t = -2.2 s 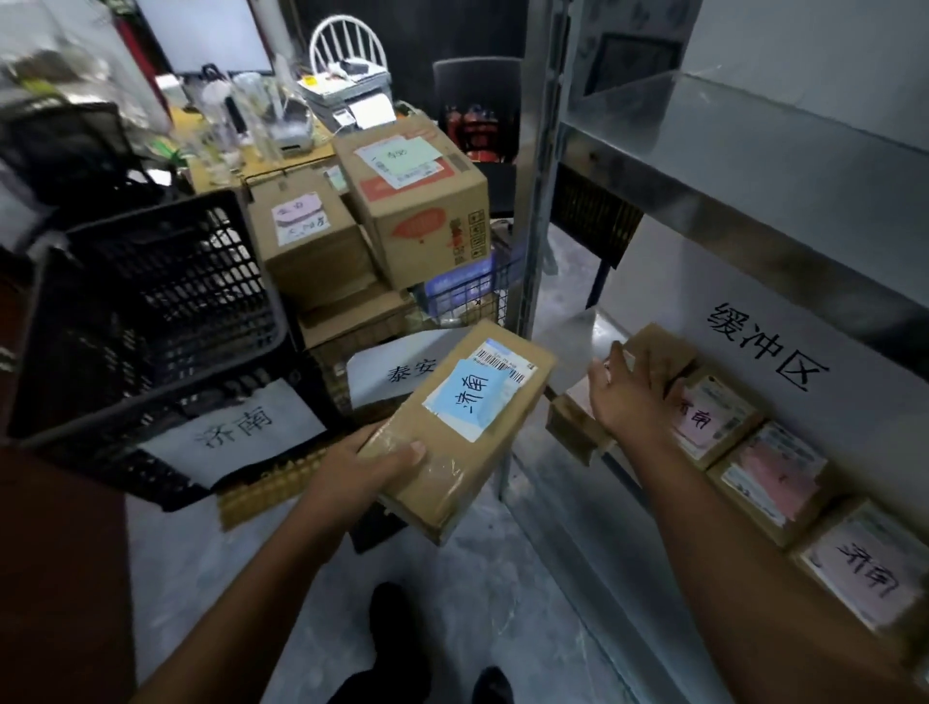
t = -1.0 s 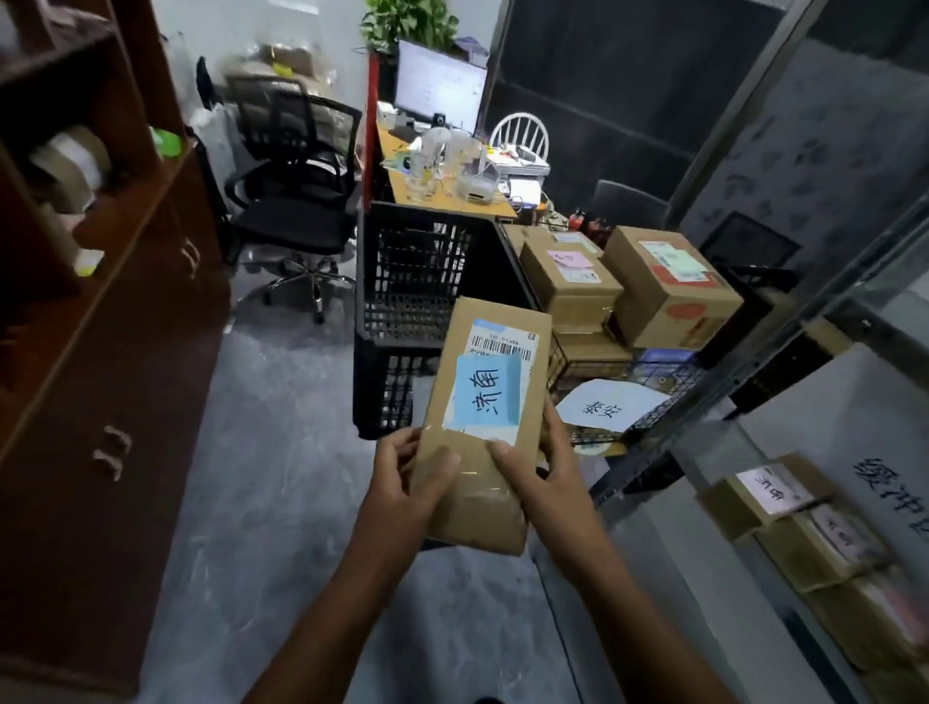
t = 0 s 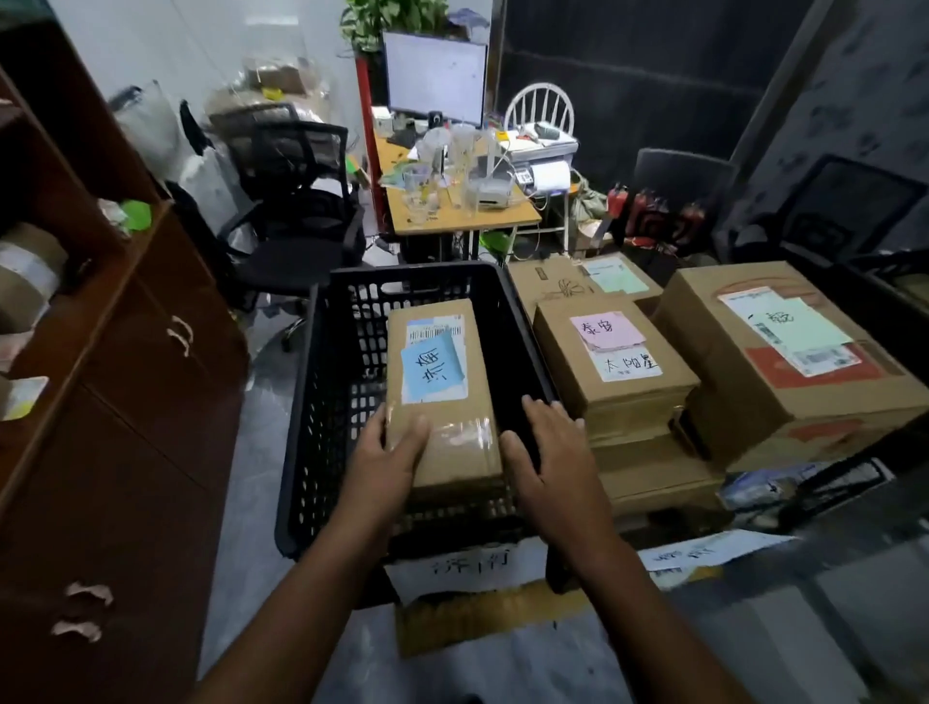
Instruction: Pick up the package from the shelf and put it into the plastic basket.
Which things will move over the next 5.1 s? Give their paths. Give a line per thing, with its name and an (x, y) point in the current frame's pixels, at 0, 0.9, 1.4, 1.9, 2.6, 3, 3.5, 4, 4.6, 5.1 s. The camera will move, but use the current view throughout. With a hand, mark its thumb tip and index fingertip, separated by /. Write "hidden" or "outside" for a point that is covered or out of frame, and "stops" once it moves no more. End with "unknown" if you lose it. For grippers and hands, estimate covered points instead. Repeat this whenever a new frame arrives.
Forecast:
cardboard package with blue note: (440, 395) (469, 392) (466, 387) (467, 375) stops
left hand: (423, 419)/(406, 398) (461, 403)/(442, 399) (454, 391)/(434, 393) (506, 424)/(495, 371) outside outside outside outside outside outside
right hand: (511, 432)/(525, 395) (464, 418)/(507, 392) (466, 419)/(509, 393) (537, 457)/(581, 422) outside outside outside outside outside outside

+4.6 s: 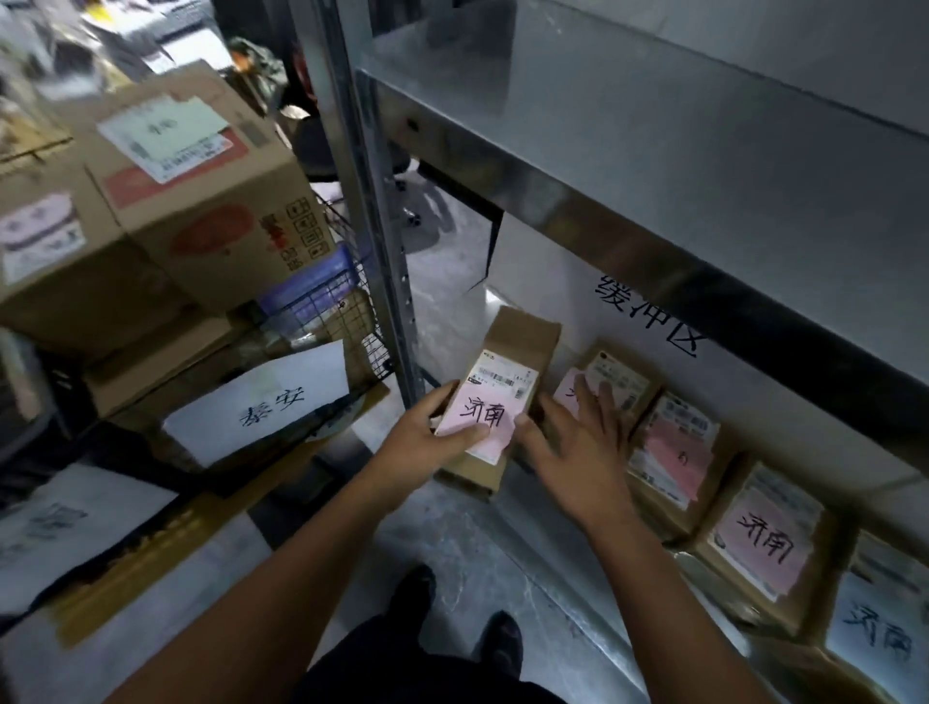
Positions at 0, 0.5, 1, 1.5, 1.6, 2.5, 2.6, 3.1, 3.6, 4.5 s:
long narrow cardboard package with pink note: (498, 398) (424, 432) (181, 588) outside outside outside outside outside outside outside
left hand: (492, 430)/(471, 388) (430, 496)/(369, 433) (173, 689)/(90, 621) outside outside outside outside outside outside outside
right hand: (526, 414)/(532, 380) (458, 475)/(457, 416) (200, 673)/(236, 533) outside outside outside outside outside outside/(40, 376) outside

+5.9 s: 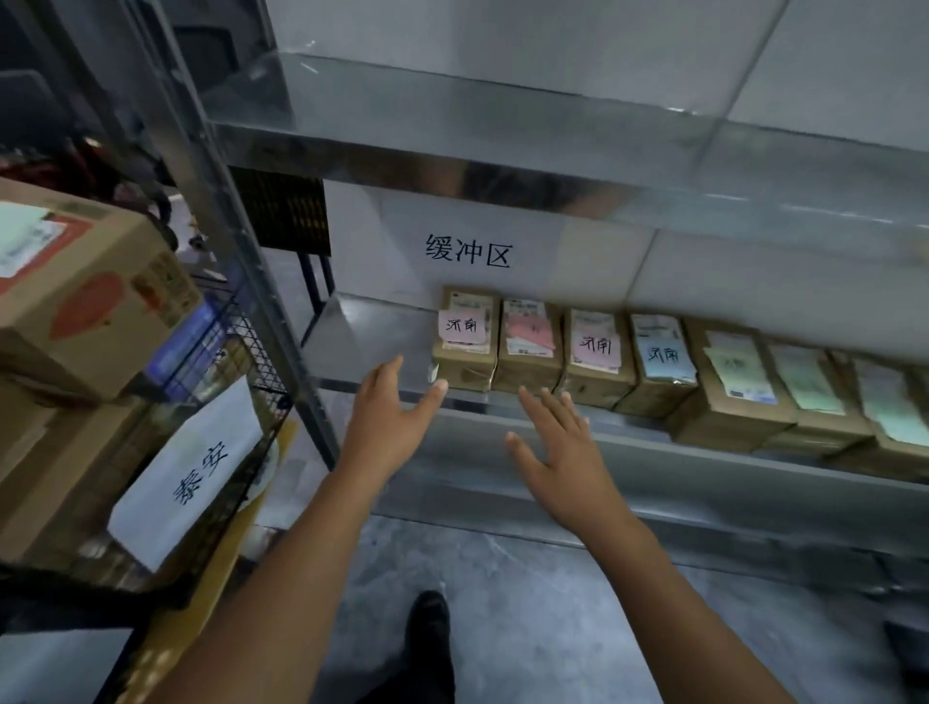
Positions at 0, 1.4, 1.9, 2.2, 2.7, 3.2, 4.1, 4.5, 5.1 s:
small cardboard package with pale pink note: (466, 335) (468, 333) (438, 370) (281, 516) outside hidden outside outside outside
left hand: (442, 380)/(398, 352) (469, 365)/(443, 347) (442, 399)/(403, 396) (300, 529)/(252, 524) outside outside outside outside outside
right hand: (509, 431)/(520, 383) (496, 362)/(497, 341) (457, 363)/(438, 339) (311, 497)/(276, 437) outside outside outside outside outside

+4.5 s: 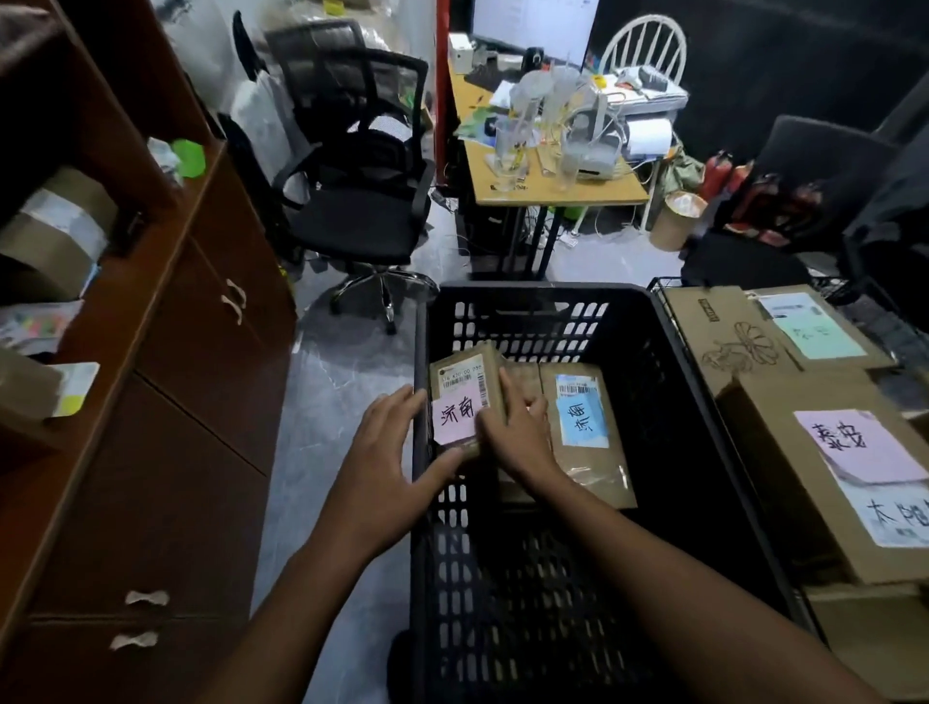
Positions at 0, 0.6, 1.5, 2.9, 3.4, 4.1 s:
left hand: (461, 445)/(422, 385) (428, 435)/(420, 375) (435, 443)/(423, 378) unknown
right hand: (481, 410)/(502, 363) (447, 412)/(464, 374) (497, 433)/(521, 397) unknown

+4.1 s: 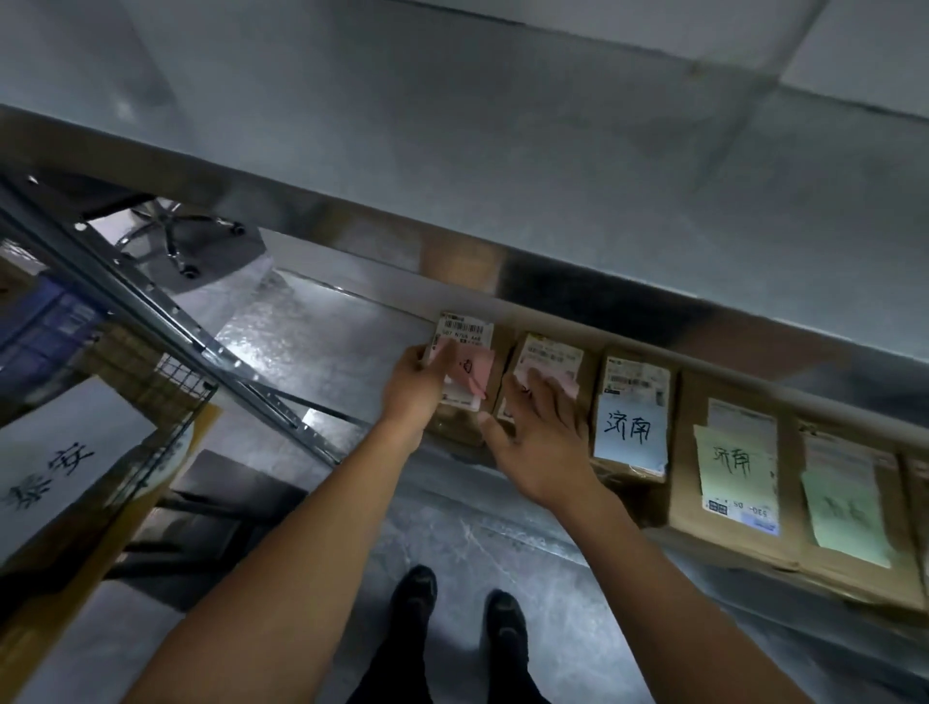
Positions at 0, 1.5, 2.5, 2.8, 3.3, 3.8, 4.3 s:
small cardboard package with salmon-pink note: (462, 370) outside outside outside outside outside outside
left hand: (451, 341)/(445, 355) outside unknown
right hand: (483, 410)/(506, 372) outside outside outside outside outside outside

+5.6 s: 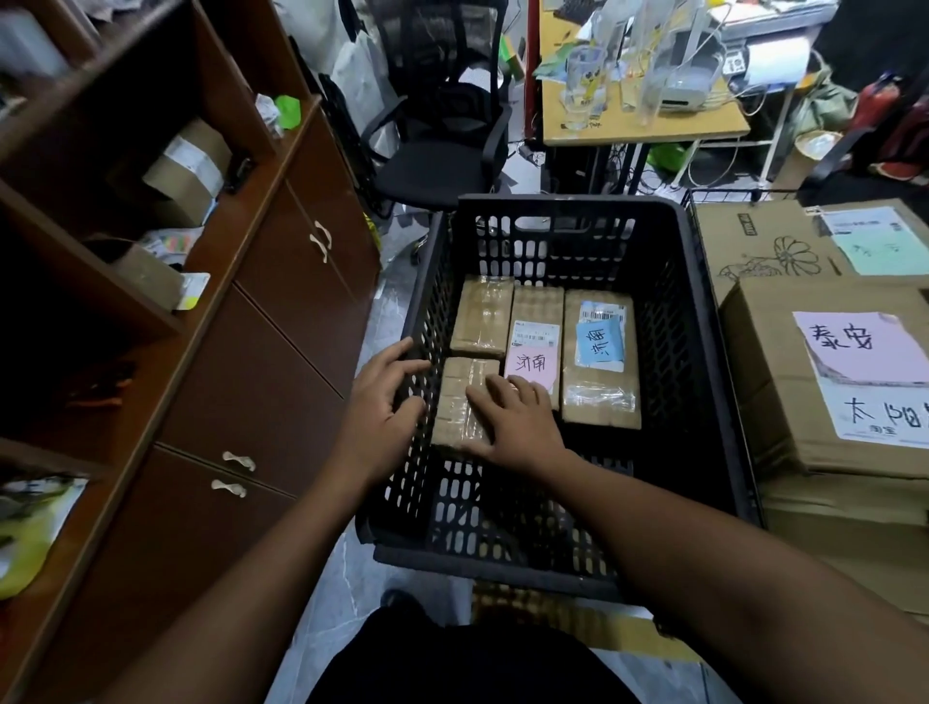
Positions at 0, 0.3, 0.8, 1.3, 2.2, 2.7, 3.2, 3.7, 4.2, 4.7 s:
left hand: (415, 399)/(432, 366) (431, 393)/(434, 365) (433, 459)/(426, 385) outside/(443, 671) unknown
right hand: (458, 441)/(470, 380) (463, 432)/(477, 373) (495, 439)/(538, 387) outside unknown

